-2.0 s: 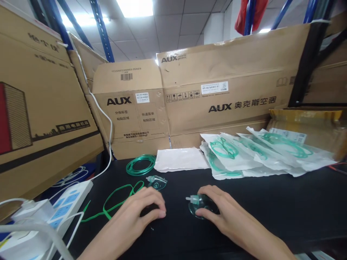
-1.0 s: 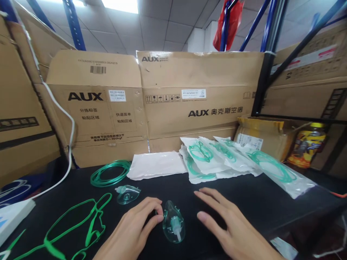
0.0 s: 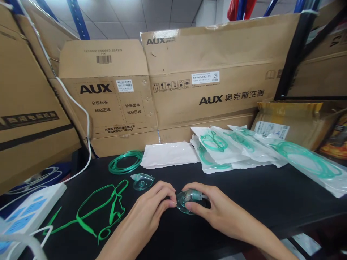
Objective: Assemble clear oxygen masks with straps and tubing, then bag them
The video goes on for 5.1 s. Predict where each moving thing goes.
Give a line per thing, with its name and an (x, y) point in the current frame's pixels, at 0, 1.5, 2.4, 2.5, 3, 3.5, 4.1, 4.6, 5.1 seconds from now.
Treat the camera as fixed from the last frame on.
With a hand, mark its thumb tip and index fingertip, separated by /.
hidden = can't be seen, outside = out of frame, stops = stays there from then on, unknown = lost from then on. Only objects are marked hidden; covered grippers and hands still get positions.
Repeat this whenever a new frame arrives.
clear green oxygen mask: (189, 200) (192, 195) (199, 195) (199, 197) (198, 198) (200, 199) (196, 197) (197, 204) (199, 202)
metal nose clip strip: hidden (177, 184) (184, 190) (183, 192) (183, 194) (183, 183) (187, 190) (188, 190) (190, 195)
left hand: (169, 197)/(176, 207) (180, 188)/(176, 203) (185, 188)/(186, 198) (185, 187)/(186, 204) (188, 187)/(188, 201) (185, 185)/(185, 205) (181, 188)/(181, 203) (187, 191)/(188, 183) (189, 196)/(191, 191)
right hand: (187, 205)/(182, 196) (188, 201)/(183, 184) (184, 201)/(181, 186) (185, 202)/(180, 188) (186, 205)/(180, 187) (188, 208)/(186, 192) (196, 189)/(189, 181) (195, 198)/(192, 200) (193, 200)/(194, 203)

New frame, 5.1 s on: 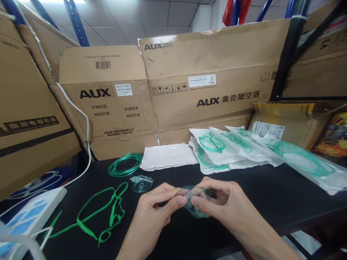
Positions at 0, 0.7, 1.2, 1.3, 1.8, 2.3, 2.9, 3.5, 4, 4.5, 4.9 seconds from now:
clear green oxygen mask: (196, 202) (191, 204) (183, 196) (185, 197) (183, 203) (184, 207) (185, 209) (189, 202) (184, 212) (189, 206) (211, 191)
metal nose clip strip: (188, 195) (186, 192) (180, 188) (181, 189) (183, 199) (186, 207) (186, 213) (186, 192) (176, 206) (181, 200) (201, 186)
green elastic strap: (115, 210) (115, 210) (115, 210) (115, 210) (115, 210) (115, 210) (115, 210) (115, 210) (119, 205) (105, 173) (176, 212)
left hand: (187, 196)/(189, 192) (184, 190)/(180, 203) (181, 187)/(178, 198) (180, 188)/(177, 197) (182, 199)/(180, 202) (185, 209)/(183, 210) (185, 205)/(184, 216) (184, 193)/(187, 197) (124, 191)/(120, 186) (100, 171)/(97, 169) (162, 181)/(159, 181)
right hand: (191, 200)/(191, 203) (189, 197)/(186, 195) unknown

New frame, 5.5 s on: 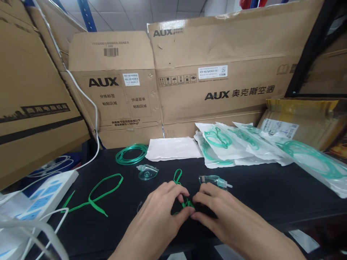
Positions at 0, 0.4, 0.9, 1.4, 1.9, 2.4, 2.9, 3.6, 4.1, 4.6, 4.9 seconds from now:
clear green oxygen mask: (214, 183) (214, 183) (214, 183) (213, 184) (213, 185) (205, 172) (201, 174) (193, 178) (192, 181) (197, 188) (197, 190)
metal nose clip strip: (203, 179) (203, 179) (203, 179) (203, 180) (203, 181) (202, 165) (200, 167) (191, 170) (190, 173) (190, 178) (190, 181)
green elastic strap: (183, 194) (184, 192) (185, 184) (183, 189) (180, 186) (184, 187) (182, 188) (189, 193) (187, 197) (196, 192) (202, 186)
left hand: (187, 208)/(189, 199) (183, 200)/(190, 201) (182, 198)/(187, 204) (189, 195)/(196, 186) (190, 186)/(193, 185) (193, 187)/(196, 187) (193, 187)/(197, 189) (193, 185)/(196, 183) (192, 182)/(194, 197) (192, 186)/(193, 201) (192, 189)/(192, 203)
right hand: (198, 214)/(195, 213) (195, 208)/(190, 209) (188, 214)/(188, 214) (188, 188)/(195, 192) (209, 184)/(208, 173) (209, 172)/(203, 161) (206, 175)/(200, 162) (198, 179)/(194, 167) (197, 186)/(196, 192) (212, 172)/(211, 180) (224, 159)/(224, 164)

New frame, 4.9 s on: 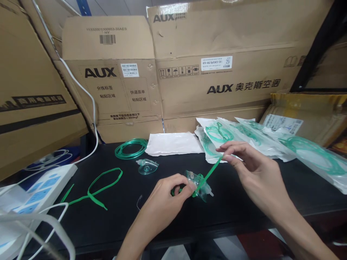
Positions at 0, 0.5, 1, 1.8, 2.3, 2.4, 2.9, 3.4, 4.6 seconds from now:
clear green oxygen mask: (197, 185) (199, 178) (199, 179) (203, 178) (203, 176) (203, 178) (199, 181) stops
green elastic strap: (203, 181) (194, 197) (192, 196) (193, 196) (196, 196) (195, 198) (193, 203) stops
left hand: (192, 183)/(192, 197) (184, 179)/(188, 184) (175, 196)/(174, 192) (172, 193)/(169, 196) (179, 174)/(180, 174) (182, 176)/(181, 176) (181, 174)/(181, 176) (187, 178)/(190, 180) (196, 184)/(193, 179)
right hand: (227, 154)/(227, 159) (194, 190)/(191, 170) (195, 191)/(192, 171) (200, 190)/(197, 173) (203, 193)/(201, 173) (202, 195)/(200, 174) (200, 195)/(200, 175) (199, 194)/(200, 175) (199, 175)/(197, 178)

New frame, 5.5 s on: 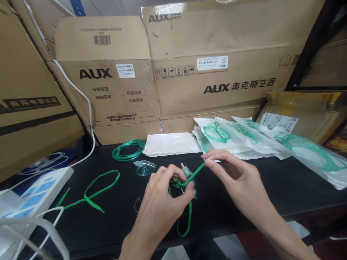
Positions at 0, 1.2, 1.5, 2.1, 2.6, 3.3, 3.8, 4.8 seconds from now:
clear green oxygen mask: (188, 181) (198, 164) (217, 154) (212, 189) (212, 189) (212, 189) (212, 189) (231, 174)
green elastic strap: (186, 195) (191, 185) (185, 169) (186, 180) (186, 180) (186, 180) (186, 180) (206, 170)
coiled green oxygen tubing: (128, 149) (128, 149) (128, 149) (128, 149) (129, 150) (130, 148) (128, 145) (139, 125)
left hand: (187, 183)/(184, 183) (191, 178)/(191, 174) (166, 175)/(167, 176) (196, 173)/(203, 164) (143, 126)/(145, 127) (134, 144)/(132, 144) (129, 141)/(129, 141) (125, 57)/(121, 63)
right hand: (209, 161)/(209, 165) (195, 170)/(201, 156) (215, 158)/(216, 144) (256, 127)/(220, 136) (218, 146)/(210, 144) (226, 164)/(218, 160) (225, 165)/(217, 162) (226, 177)/(226, 166)

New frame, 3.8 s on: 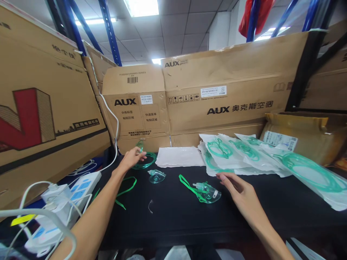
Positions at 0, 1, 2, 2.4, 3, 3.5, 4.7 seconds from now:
clear green oxygen mask: (208, 193) (227, 185) (235, 188) (235, 188) (235, 188) (232, 184) (208, 194)
green elastic strap: (190, 187) (208, 181) (218, 181) (218, 181) (218, 181) (214, 180) (208, 193)
coiled green oxygen tubing: (143, 156) (157, 144) (191, 199) (187, 193) (187, 195) stops
left hand: (145, 152)/(145, 153) (158, 116)/(155, 115) (178, 183)/(175, 187) (171, 185)/(174, 185) (184, 200)/(179, 200) (189, 196)/(193, 194) (190, 192)/(193, 192)
right hand: (221, 177)/(217, 174) (224, 187)/(225, 178) (207, 192)/(201, 192) (201, 192)/(194, 181) (200, 192)/(194, 195) (222, 184)/(227, 174) (200, 198)/(197, 190)

